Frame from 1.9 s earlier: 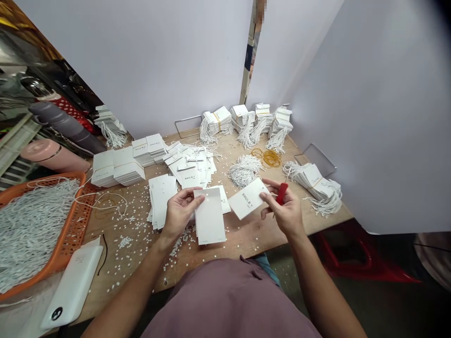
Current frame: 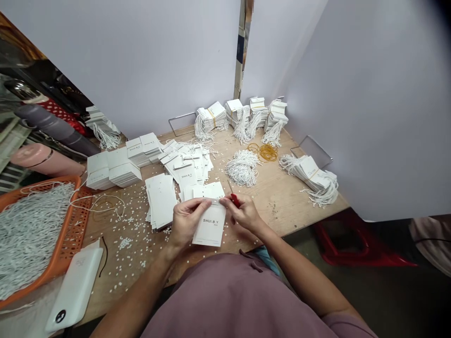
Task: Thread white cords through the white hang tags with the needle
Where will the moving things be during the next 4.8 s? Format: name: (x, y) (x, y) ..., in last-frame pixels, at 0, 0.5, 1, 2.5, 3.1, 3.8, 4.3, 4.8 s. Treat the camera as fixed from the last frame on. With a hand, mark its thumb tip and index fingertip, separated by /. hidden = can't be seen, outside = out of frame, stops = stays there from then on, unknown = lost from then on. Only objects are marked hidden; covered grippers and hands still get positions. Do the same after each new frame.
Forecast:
red-handled needle tool: (235, 200) (245, 203) (275, 196) (267, 169) (252, 171) (258, 181) (240, 191) (257, 179)
white printed hang tag: (210, 223) (215, 220) (251, 214) (254, 190) (235, 195) (225, 200) (221, 202) (212, 202)
left hand: (207, 201)/(208, 198) (215, 200)/(214, 199) (227, 180)/(229, 180) (247, 163)/(244, 166) (230, 170)/(229, 172) (225, 181)/(223, 191) (221, 184)/(216, 197) (213, 185)/(208, 199)
right hand: (227, 197)/(227, 206) (231, 203)/(223, 201) (265, 193)/(259, 189) (259, 164)/(252, 166) (242, 169)/(238, 171) (242, 178)/(239, 176) (234, 191)/(227, 179) (241, 188)/(240, 191)

